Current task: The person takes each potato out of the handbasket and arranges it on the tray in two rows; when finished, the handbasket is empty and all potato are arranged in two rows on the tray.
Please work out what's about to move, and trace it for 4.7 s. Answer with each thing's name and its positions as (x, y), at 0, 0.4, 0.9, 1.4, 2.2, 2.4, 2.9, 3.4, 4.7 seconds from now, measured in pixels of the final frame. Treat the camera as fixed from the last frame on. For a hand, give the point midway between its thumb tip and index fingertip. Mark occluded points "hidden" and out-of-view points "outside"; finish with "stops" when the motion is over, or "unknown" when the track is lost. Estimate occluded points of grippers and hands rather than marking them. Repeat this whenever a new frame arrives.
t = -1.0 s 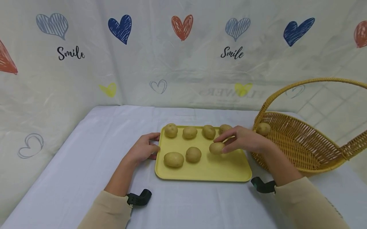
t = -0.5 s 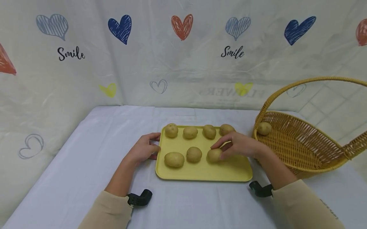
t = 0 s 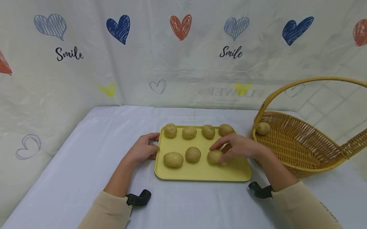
right hand: (221, 157) (219, 157) (221, 156) (228, 147) (246, 130) (251, 125) (268, 117) (277, 114) (269, 124)

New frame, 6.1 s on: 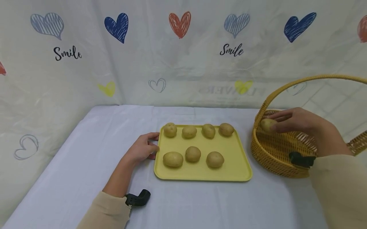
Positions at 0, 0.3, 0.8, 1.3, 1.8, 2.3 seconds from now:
pale yellow potato: (268, 125) (270, 125) (274, 125) (274, 128) (272, 135) (255, 142)
right hand: (275, 123) (278, 122) (282, 123) (282, 127) (279, 133) (262, 140)

